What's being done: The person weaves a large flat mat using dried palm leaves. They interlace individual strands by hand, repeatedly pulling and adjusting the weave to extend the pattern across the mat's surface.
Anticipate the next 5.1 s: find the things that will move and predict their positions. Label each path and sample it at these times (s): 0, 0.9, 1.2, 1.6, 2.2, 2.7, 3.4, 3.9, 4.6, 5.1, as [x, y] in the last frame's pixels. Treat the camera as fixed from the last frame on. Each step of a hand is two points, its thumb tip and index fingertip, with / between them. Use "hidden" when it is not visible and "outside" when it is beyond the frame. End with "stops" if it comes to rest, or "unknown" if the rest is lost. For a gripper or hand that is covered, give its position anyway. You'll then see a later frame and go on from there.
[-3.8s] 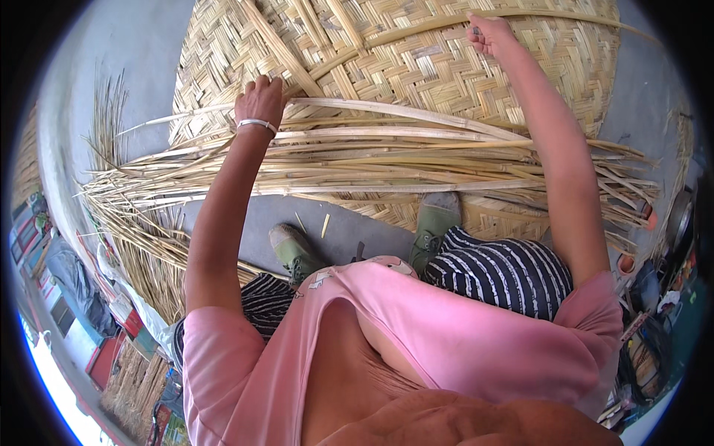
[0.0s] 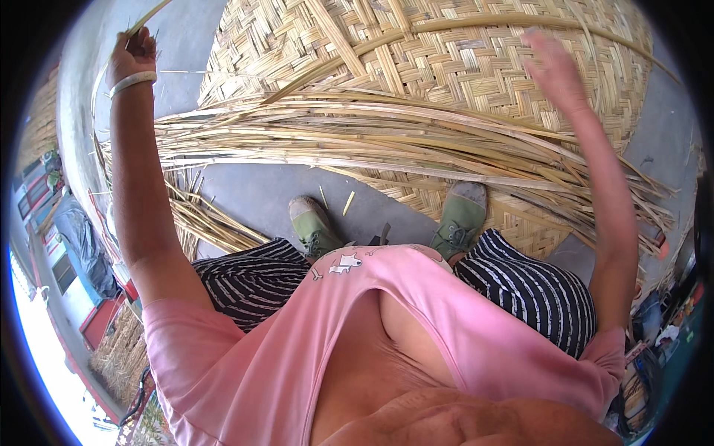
long dried palm strip: [160, 7] [196, 33] [212, 17] [208, 42] [393, 20] [417, 29] [475, 52] outside outside [493, 22]
thin palm leaf sliver: [586, 33] [589, 123] [600, 119] hidden hidden hidden hidden hidden hidden hidden
left hand: [122, 38]/[131, 34] [147, 75]/[157, 70] [146, 80]/[153, 79] [178, 63]/[185, 62] [279, 42]/[283, 43] [305, 45]/[310, 49] [300, 65]/[305, 69] [218, 58]/[225, 62] [112, 129]/[122, 122] [128, 105]/[140, 97]
right hand: [525, 59]/[526, 38] [480, 125]/[477, 116] [495, 105]/[495, 106] unknown

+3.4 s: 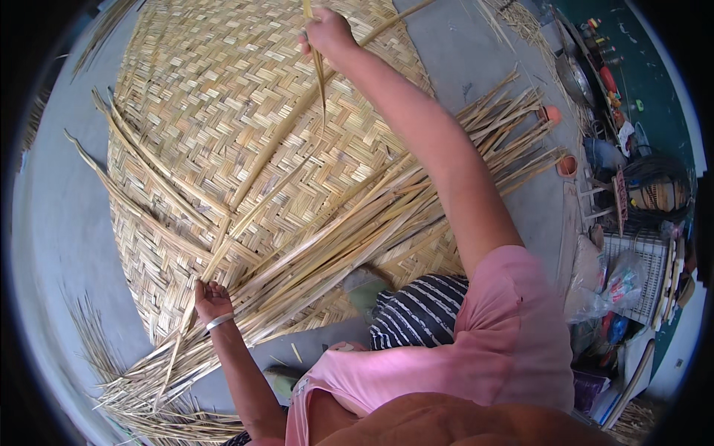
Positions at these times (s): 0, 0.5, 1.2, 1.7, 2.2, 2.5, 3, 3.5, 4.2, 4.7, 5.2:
long dried palm strip: [273, 192] [240, 113] [233, 152] [268, 156] [277, 173] [258, 108] [269, 162] [231, 117] [266, 136] [253, 123] [208, 165]
left hand: [194, 281]/[199, 282] [141, 303]/[148, 305] [102, 383]/[106, 375] [102, 360]/[107, 351] [102, 349]/[109, 343] [104, 333]/[113, 332] [107, 338]/[114, 333] [130, 249]/[135, 243] [157, 246]/[160, 242] [163, 245]/[166, 242] [195, 178]/[200, 180]
right hand: [309, 24]/[303, 23] [360, 3]/[356, 7] [283, 62]/[280, 62] [371, 21]/[365, 17] [348, 78]/[345, 81] [422, 6]/outside [356, 69]/[351, 73] [329, 31]/[325, 43] [356, 53]/[353, 55] [352, 32]/[343, 42] [245, 105]/[254, 96]

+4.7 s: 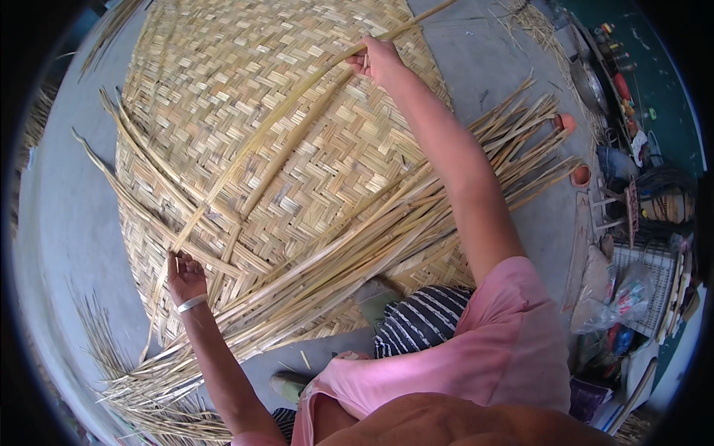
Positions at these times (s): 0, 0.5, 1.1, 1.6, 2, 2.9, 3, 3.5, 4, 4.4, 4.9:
long dried palm strip: [262, 130] [216, 172] [202, 170] hidden hidden [202, 197] [202, 202] [228, 219] stops
left hand: [170, 252]/[174, 249] [203, 185]/[208, 187] [204, 212]/[199, 209] [190, 200]/[192, 201] [189, 201]/[188, 197] [155, 223]/[150, 218] [147, 244]/[145, 239] [196, 279]/[190, 272] [224, 282]/[200, 267] [215, 278]/[200, 270] [203, 263]/[201, 269]
right hand: [364, 36]/[355, 46] [254, 112]/[263, 101] [226, 163]/[230, 154] [217, 187]/[216, 187] [230, 195]/[224, 190] [224, 188]/[227, 186] [225, 187]/[230, 185] [244, 192]/[250, 187] [267, 181]/[264, 170] [272, 179]/[267, 169] [256, 178]/[267, 166]

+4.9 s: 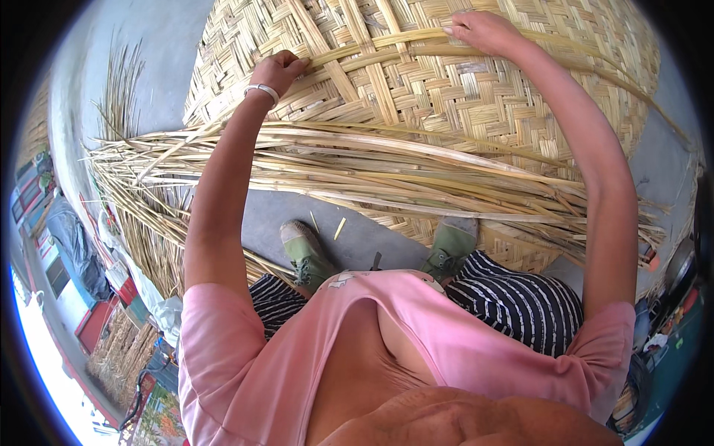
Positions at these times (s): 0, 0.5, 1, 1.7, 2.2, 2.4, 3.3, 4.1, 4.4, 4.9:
long dried palm strip: [385, 40] [386, 40] [391, 39] [387, 39] [389, 38] [391, 39] [359, 47] [358, 45] [361, 47] [354, 47]
bundle of dried palm strips: [379, 171] [379, 171] [379, 171] [379, 171] [379, 171] [379, 171] [379, 171] [379, 171] [379, 171] [337, 170]
left hand: [309, 61]/[298, 66] [309, 73]/[298, 72] [313, 90]/[298, 80] [307, 79]/[296, 68] [313, 63]/[304, 66] [314, 63]/[306, 59] [329, 34]/[325, 29] [319, 52]/[301, 58] [327, 63]/[309, 55] [325, 152]/[316, 132]
right hand: [448, 30]/[465, 31] [458, 43]/[468, 34] [474, 43]/[472, 36] [462, 43]/[463, 35] [452, 25]/[461, 25] [455, 27]/[465, 28] [412, 57]/[388, 43] [418, 54]/[387, 42] [415, 55]/[388, 41] [422, 59]/[393, 39]

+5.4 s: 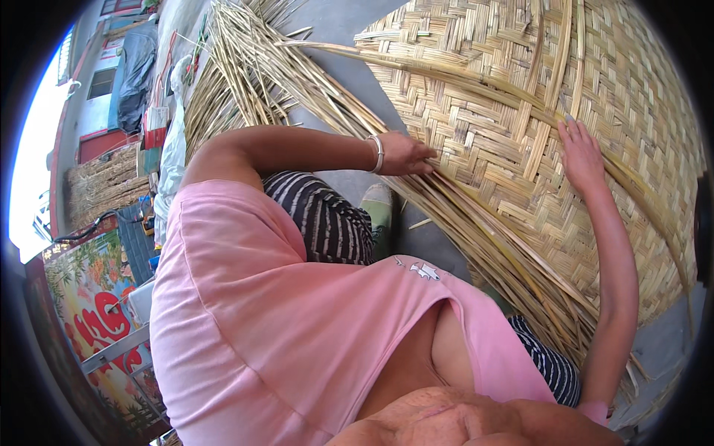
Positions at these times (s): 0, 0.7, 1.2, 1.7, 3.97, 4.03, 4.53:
long dried palm strip: [535, 104] [526, 95] [553, 114] stops
long pale dried palm strip: hidden [496, 164] [494, 168] [497, 159] [601, 142] [581, 110] [608, 64]
bundle of dried palm strips: [446, 203] [477, 195] stops
left hand: [429, 171]/[432, 157] [415, 90]/[413, 64] [428, 128]/[429, 117] [422, 102]/[426, 91] [357, 43]/[362, 35] [333, 27]/[338, 18] outside
right hand: [570, 154]/[563, 122] [568, 155]/[563, 125] [551, 223]/[556, 209] [565, 223]/[567, 223] unknown

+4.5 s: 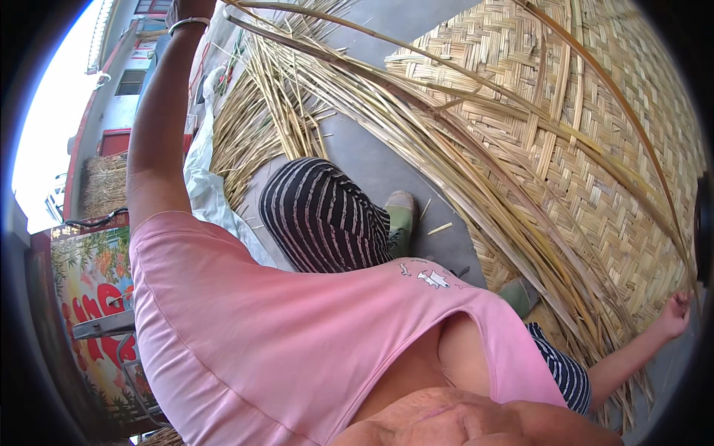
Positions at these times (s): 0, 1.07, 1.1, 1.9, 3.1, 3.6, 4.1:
long pale dried palm strip: [591, 61] [568, 126] [567, 123] [569, 188] [533, 38] [524, 28] [569, 57]
left hand: outside [495, 103]/[504, 65] [508, 114]/[521, 76] [506, 145]/[523, 145] [526, 59]/[526, 56] [529, 53]/[530, 51] [538, 66]/[543, 70]
right hand: [690, 300]/[693, 285] [668, 249]/[663, 232] [669, 246]/[664, 228] unknown

